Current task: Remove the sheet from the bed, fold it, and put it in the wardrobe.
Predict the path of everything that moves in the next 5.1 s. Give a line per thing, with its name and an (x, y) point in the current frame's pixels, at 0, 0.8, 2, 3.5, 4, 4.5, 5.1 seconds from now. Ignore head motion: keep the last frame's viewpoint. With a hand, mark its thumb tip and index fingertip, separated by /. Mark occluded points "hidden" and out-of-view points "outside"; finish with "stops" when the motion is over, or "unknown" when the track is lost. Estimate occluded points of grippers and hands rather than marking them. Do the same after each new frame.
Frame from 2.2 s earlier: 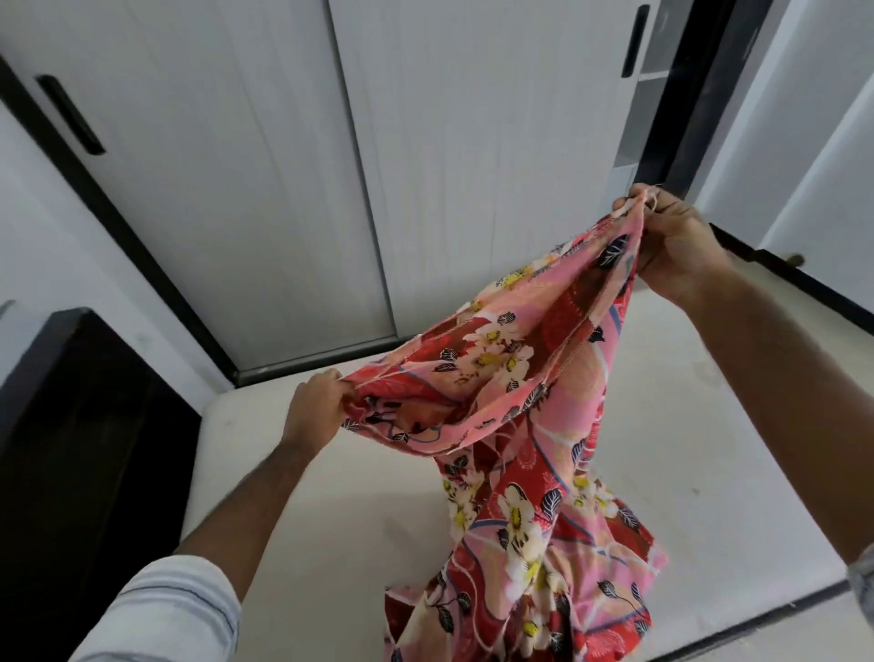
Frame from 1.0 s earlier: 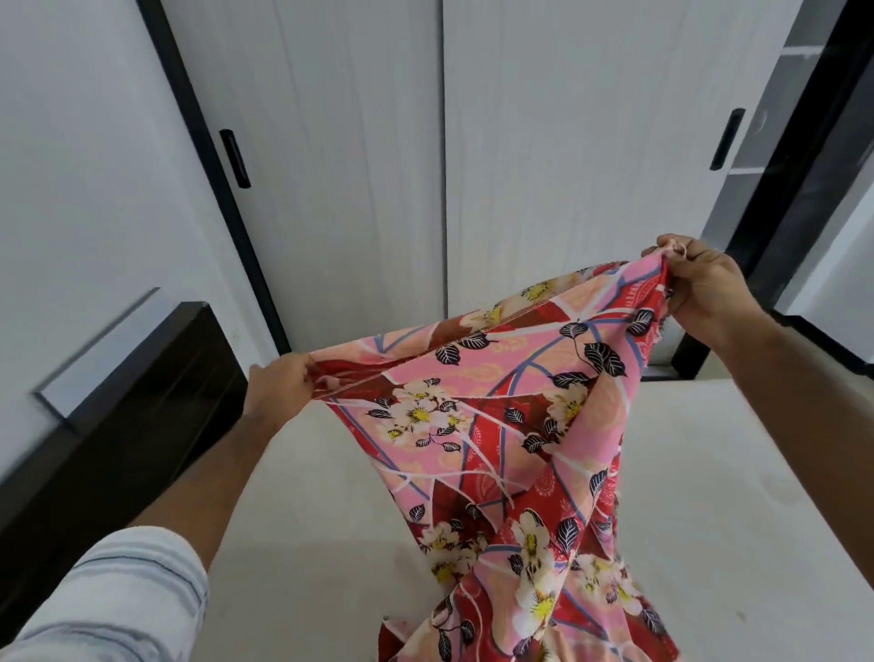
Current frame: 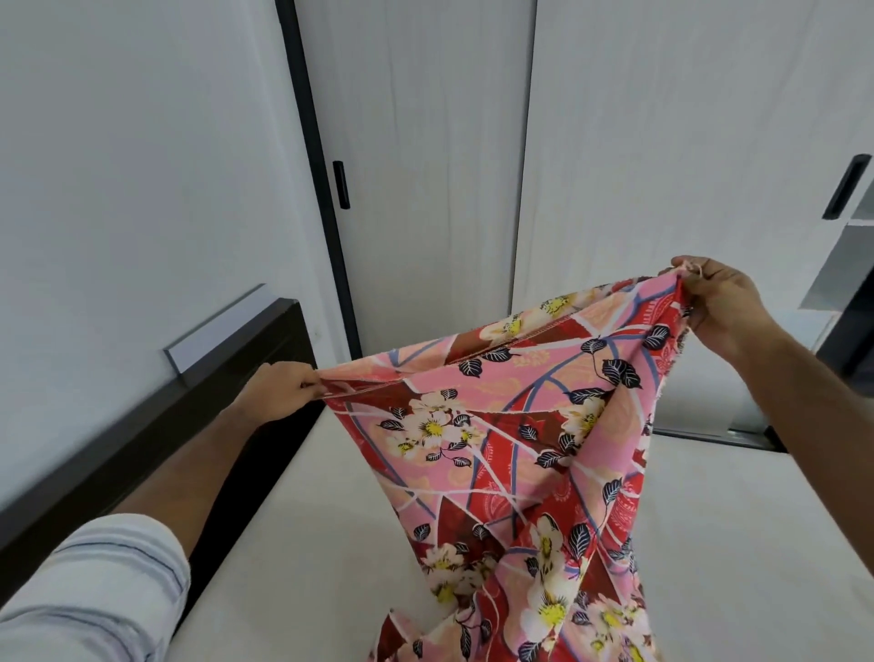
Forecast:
pink and red floral sheet: (512, 457) (451, 285) (454, 16) (476, 351) (487, 443) (488, 553) outside
left hand: (329, 390)/(324, 393) (226, 99)/(234, 121) unknown
right hand: (683, 274)/(675, 268) (714, 55)/(712, 36) unknown

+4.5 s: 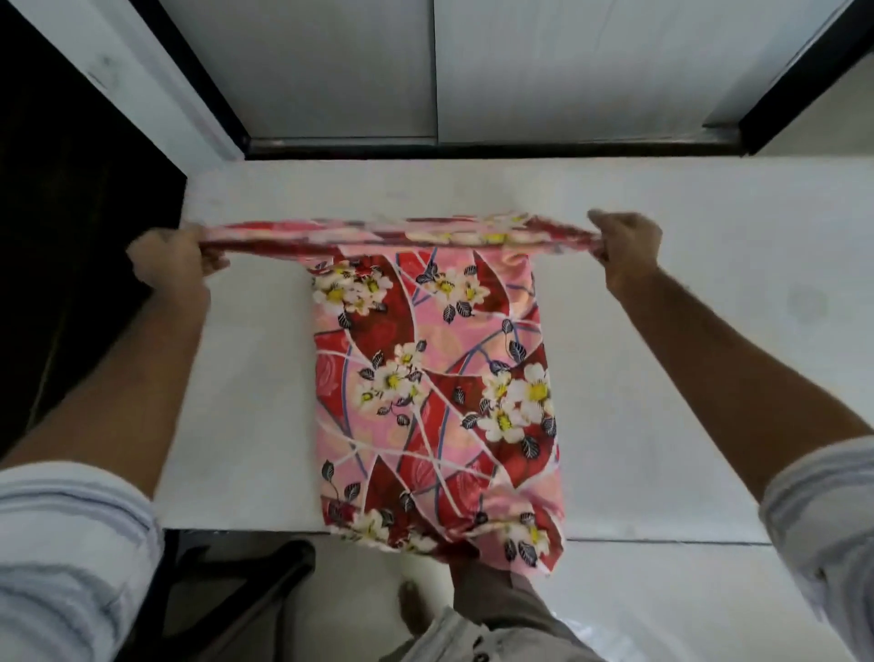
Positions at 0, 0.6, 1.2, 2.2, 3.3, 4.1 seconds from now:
pink and red floral sheet: (434, 382) (429, 488) (429, 442) (433, 436) (403, 511) (442, 352)
left hand: (199, 223)/(196, 234) (248, 582)/(264, 568) (327, 544)/(324, 537) (326, 446)/(322, 437) (236, 425)/(226, 454) (358, 355)/(325, 325)
right hand: (586, 221)/(598, 229) (598, 581)/(597, 565) (562, 540)/(559, 528) (517, 441)/(524, 437) (582, 453)/(590, 446) (429, 357)/(438, 323)

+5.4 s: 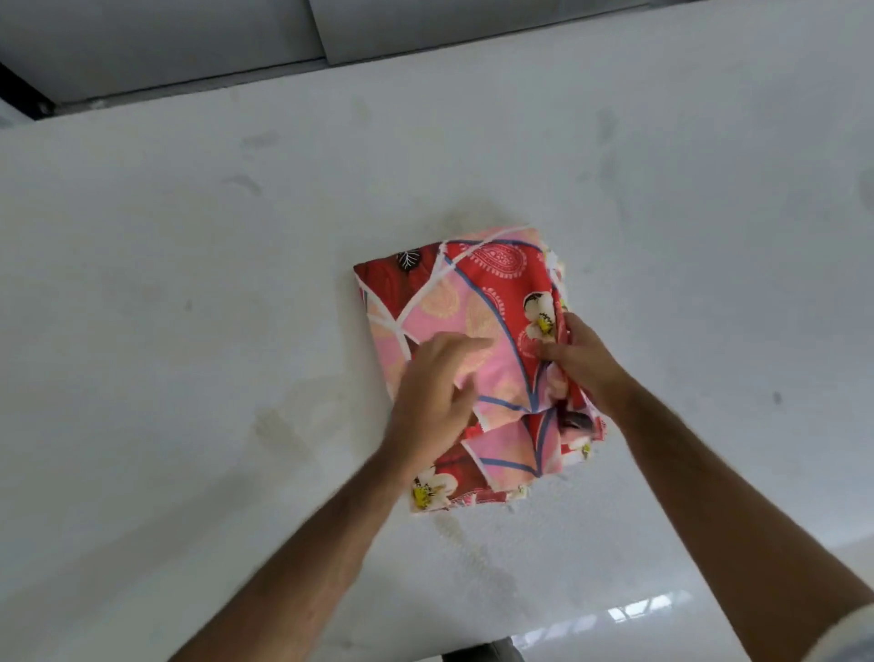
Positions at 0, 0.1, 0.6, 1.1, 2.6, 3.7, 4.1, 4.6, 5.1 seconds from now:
pink and red floral sheet: (478, 362) (477, 364) (477, 364) (566, 476) hidden outside outside outside outside
left hand: (469, 374)/(486, 334) (443, 381)/(427, 331) (439, 349)/(430, 350) (571, 495)/(576, 472) unknown
right hand: (531, 349)/(532, 320) (544, 354)/(549, 328) (505, 371)/(516, 325) (662, 443)/(617, 451) unknown

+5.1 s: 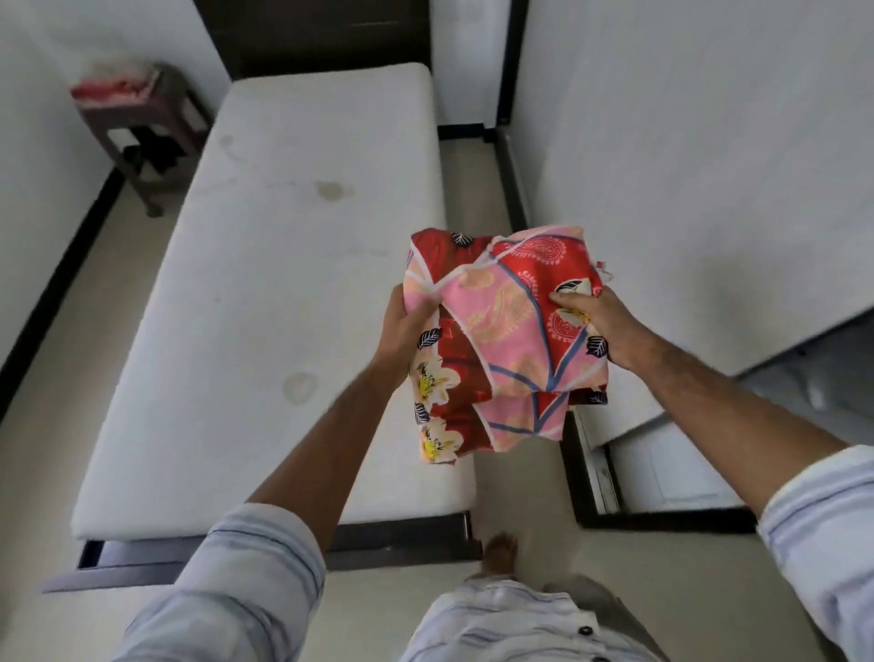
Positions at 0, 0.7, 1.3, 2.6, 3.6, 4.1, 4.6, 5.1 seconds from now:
pink and red floral sheet: (503, 338) (477, 96) outside outside outside outside outside outside
light wood sliding wardrobe door: (574, 96) (574, 96) (574, 96) outside outside outside stops
left hand: (440, 294)/(424, 288) (438, 53)/(417, 63) outside outside outside outside outside outside
right hand: (547, 299)/(547, 290) (505, 55)/(503, 67) outside outside outside outside outside outside

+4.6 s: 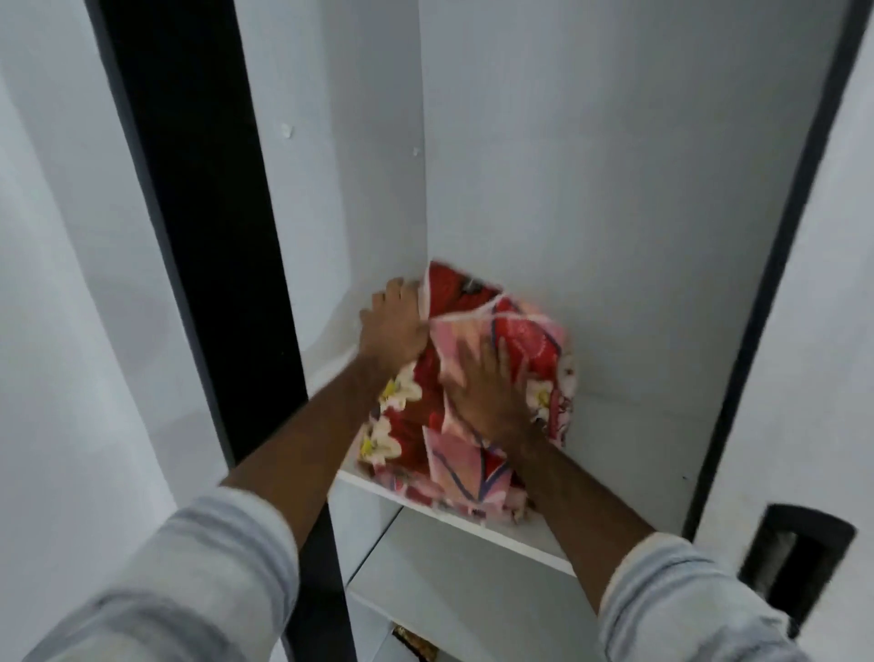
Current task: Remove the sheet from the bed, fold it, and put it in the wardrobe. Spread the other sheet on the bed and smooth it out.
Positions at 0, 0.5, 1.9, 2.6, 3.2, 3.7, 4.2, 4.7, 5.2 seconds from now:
pink and red floral sheet: (467, 396) (450, 407) (504, 459) (504, 459) hidden hidden hidden hidden hidden
light wood sliding wardrobe door: (806, 410) (806, 410) outside (815, 430) (609, 363) (530, 359) (543, 395) stops
left hand: (430, 319)/(414, 291) (432, 435)/(433, 408) (789, 533)/(775, 462) (544, 483)/(517, 401) (399, 437)/(373, 372) (330, 418)/(311, 357) (351, 446)/(346, 386) outside unknown
right hand: (443, 375)/(461, 349) (437, 442)/(465, 409) (832, 602)/outside (588, 521)/(590, 428) (447, 482)/(439, 398) (387, 453)/(365, 386) (401, 483)/(381, 407) outside unknown

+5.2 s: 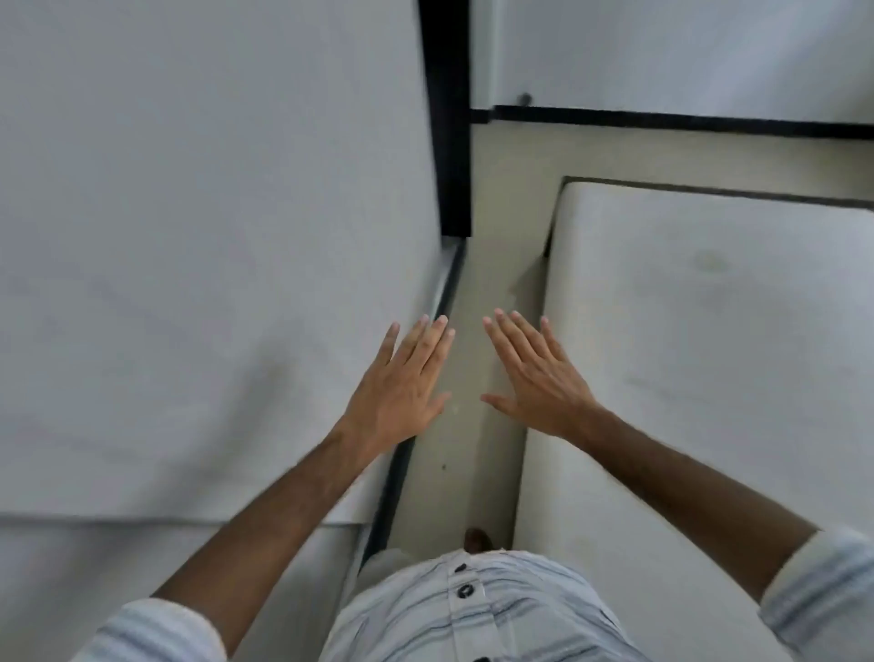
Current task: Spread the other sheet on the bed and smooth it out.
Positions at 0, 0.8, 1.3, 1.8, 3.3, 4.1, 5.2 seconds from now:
left hand: (444, 392)/(440, 329) (603, 134)/(615, 97) (652, 46)/(671, 21) (696, 0)/outside outside outside unknown
right hand: (485, 401)/(494, 322) (614, 153)/(654, 115) (664, 58)/(706, 33) (709, 11)/outside outside outside unknown

